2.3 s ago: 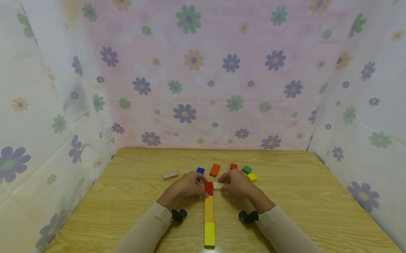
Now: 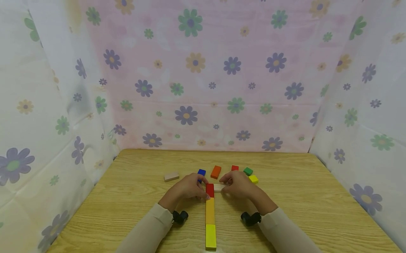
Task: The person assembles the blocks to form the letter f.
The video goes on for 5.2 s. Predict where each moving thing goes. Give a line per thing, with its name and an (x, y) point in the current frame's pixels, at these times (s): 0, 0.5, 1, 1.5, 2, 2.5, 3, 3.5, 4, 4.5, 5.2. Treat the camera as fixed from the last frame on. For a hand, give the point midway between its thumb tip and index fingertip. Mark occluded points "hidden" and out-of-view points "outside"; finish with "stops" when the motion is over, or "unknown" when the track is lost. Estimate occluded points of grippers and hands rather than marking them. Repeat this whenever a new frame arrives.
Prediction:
left hand: (213, 193) (213, 193) (213, 193) (213, 193) (213, 193) (214, 192) (213, 193) (207, 182) (186, 169) (178, 171) (174, 175)

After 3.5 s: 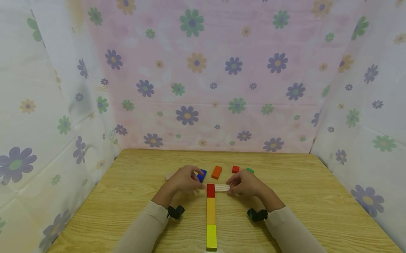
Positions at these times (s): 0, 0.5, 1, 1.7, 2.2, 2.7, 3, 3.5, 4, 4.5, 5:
plain beige wooden block: (169, 176) (169, 176) (169, 176) (173, 176) (173, 177) (174, 176) (175, 176) (178, 176) (181, 177) (185, 179) (190, 181)
left hand: (208, 182) (187, 169) (179, 171) (175, 175) (174, 178) (174, 179) (175, 179) (179, 177) (183, 177) (187, 180) (191, 182)

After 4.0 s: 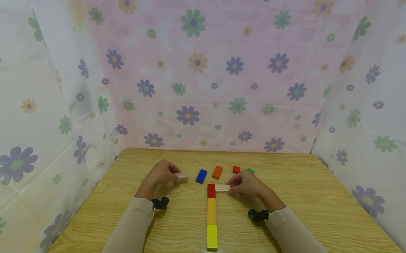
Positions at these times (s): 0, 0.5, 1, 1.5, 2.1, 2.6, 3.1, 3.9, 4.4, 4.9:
plain beige wooden block: (182, 177) (186, 179) (190, 181) (194, 183) (197, 185) (197, 185) (198, 186) (200, 187) stops
left hand: (183, 177) (187, 180) (192, 182) (196, 184) (199, 186) (198, 187) (199, 189) (202, 190) stops

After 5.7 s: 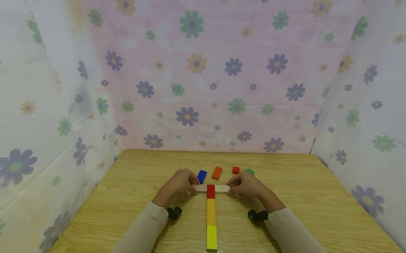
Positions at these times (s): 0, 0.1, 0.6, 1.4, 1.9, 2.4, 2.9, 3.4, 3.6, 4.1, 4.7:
right hand: (231, 190) (231, 190) (231, 190) (231, 190) (231, 190) (231, 190) (231, 190) (232, 190) (231, 189) (227, 180) (216, 175)

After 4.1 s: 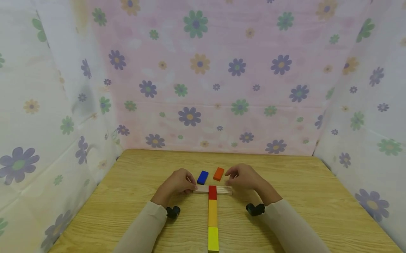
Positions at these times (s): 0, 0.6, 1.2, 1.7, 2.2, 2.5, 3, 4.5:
right hand: (229, 181) (218, 176) (220, 174) (223, 169) (217, 170) (210, 173) (206, 178) (209, 179)

